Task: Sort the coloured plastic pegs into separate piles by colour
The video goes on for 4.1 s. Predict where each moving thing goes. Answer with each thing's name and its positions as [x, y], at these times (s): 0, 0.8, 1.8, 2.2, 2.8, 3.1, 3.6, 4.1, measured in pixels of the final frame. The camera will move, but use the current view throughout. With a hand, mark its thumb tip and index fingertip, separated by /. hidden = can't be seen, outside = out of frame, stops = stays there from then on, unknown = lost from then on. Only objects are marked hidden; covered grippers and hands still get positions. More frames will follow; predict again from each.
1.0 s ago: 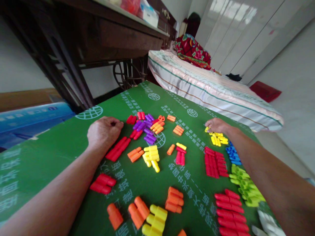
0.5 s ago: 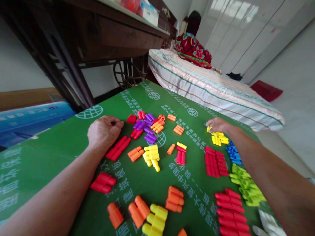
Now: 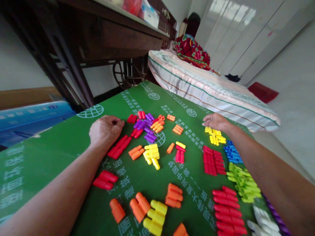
yellow peg block: [153, 151] [153, 152] [215, 139] stops
right hand: [202, 125]/[202, 123] [154, 162]/[147, 153] [213, 137]/[216, 136] [213, 133]/[218, 139] [201, 157]/[201, 158] [186, 186]/[184, 179] [158, 175]/[157, 166] [159, 163]/[154, 160]

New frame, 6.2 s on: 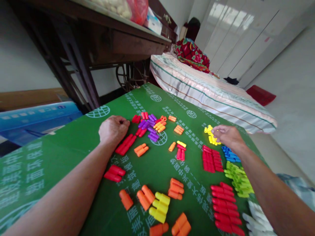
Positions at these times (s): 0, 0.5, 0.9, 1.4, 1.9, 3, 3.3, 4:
large yellow peg block: [160, 206] [160, 206] [157, 210] [220, 131] [215, 132] [217, 131] hidden hidden
single yellow peg: [182, 144] [182, 144] [182, 144] [182, 144] [182, 144] [180, 140] [211, 129] hidden
right hand: [212, 132]/[211, 132] [165, 213]/[161, 204] [162, 222]/[148, 193] [219, 135]/[219, 123] [214, 135]/[213, 125] [184, 143]/[181, 144] [213, 131]/[210, 130] [221, 131]/[217, 129]

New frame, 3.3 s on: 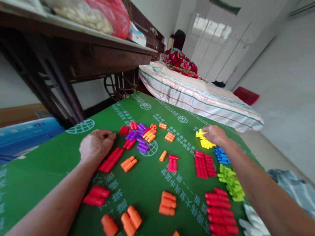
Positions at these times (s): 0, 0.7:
right hand: [204, 136]/[202, 135] [212, 135]/[209, 133]

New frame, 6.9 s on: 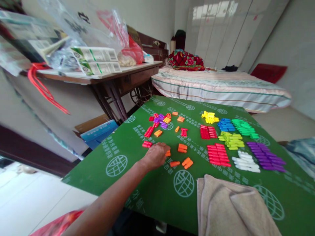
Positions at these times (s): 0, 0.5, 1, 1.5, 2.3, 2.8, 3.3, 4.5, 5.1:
orange double peg block: [167, 153] [187, 151] [201, 150] [174, 146] [168, 151] stops
long red peg block: [149, 132] [149, 132] [149, 132] [149, 132] [149, 132] [149, 132] [149, 132] [153, 130] [169, 143]
left hand: [164, 156]/[168, 154] [189, 156]/[188, 150] [201, 149]/[199, 149] [176, 148]/[174, 148] [168, 154]/[169, 151] [167, 155]/[170, 151] [164, 150]/[166, 148] [152, 134]/[152, 136] [169, 144]/[170, 143]

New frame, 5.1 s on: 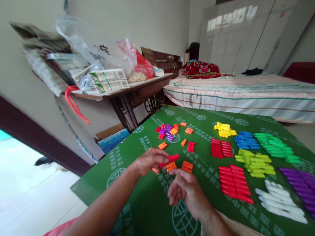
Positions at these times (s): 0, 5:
left hand: [170, 162]/[171, 161] [233, 177]/[227, 179]

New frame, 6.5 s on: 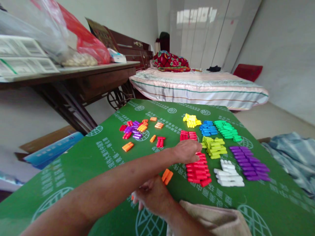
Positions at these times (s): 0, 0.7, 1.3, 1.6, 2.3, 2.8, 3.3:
small red peg pair: [127, 135] [127, 135] [125, 138] [124, 139] [155, 146] [185, 161] [186, 164]
left hand: [196, 158]/[197, 155] [155, 147]/[155, 148] [127, 141]/[123, 142] [126, 142]/[123, 143] [155, 150]/[154, 148] [185, 169]/[185, 163] [188, 174]/[188, 163]
right hand: [134, 192]/[135, 201] [130, 198]/[130, 197] [128, 198]/[130, 197] [128, 198]/[130, 198] [131, 195]/[130, 192] [132, 194]/[131, 199] [130, 195]/[133, 204]

